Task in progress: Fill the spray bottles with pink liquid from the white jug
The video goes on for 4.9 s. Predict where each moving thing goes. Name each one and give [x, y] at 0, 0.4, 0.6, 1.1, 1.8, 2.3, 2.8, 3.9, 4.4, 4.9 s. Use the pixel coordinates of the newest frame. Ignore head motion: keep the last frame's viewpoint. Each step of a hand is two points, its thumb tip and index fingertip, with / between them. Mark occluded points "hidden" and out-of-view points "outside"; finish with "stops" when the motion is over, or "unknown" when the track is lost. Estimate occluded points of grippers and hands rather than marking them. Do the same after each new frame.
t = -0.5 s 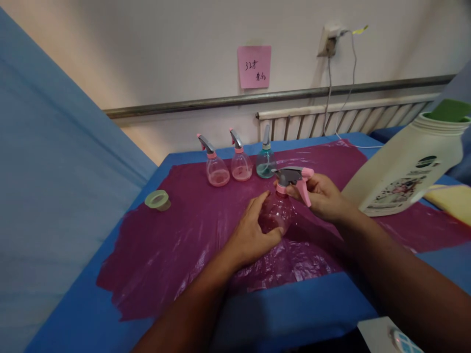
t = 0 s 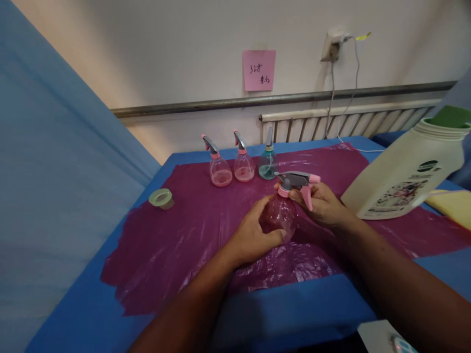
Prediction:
clear pink spray bottle body: [280, 217] [279, 217] [281, 218] [278, 212] [279, 214] [277, 214] [280, 215] [278, 213] [302, 163] [302, 165]
pink and grey spray head: [295, 182] [295, 181] [298, 180] [293, 184] [288, 180] [283, 177] [289, 178] [285, 176] [311, 131] [305, 139]
left hand: [287, 235]/[277, 197] [286, 235]/[278, 197] [286, 238]/[283, 201] [285, 230]/[271, 196] [285, 229]/[276, 199] [284, 229]/[271, 197] [285, 232]/[273, 198] [287, 228]/[268, 191] [270, 213]/[265, 192] [267, 213]/[265, 195]
right hand: [287, 200]/[278, 190] [287, 196]/[278, 193] [291, 194]/[281, 194] [284, 195]/[281, 187] [273, 201]/[279, 187] [291, 191]/[279, 186] [287, 197]/[286, 189] [282, 197]/[278, 189] [302, 140]/[302, 139] [303, 147]/[305, 141]

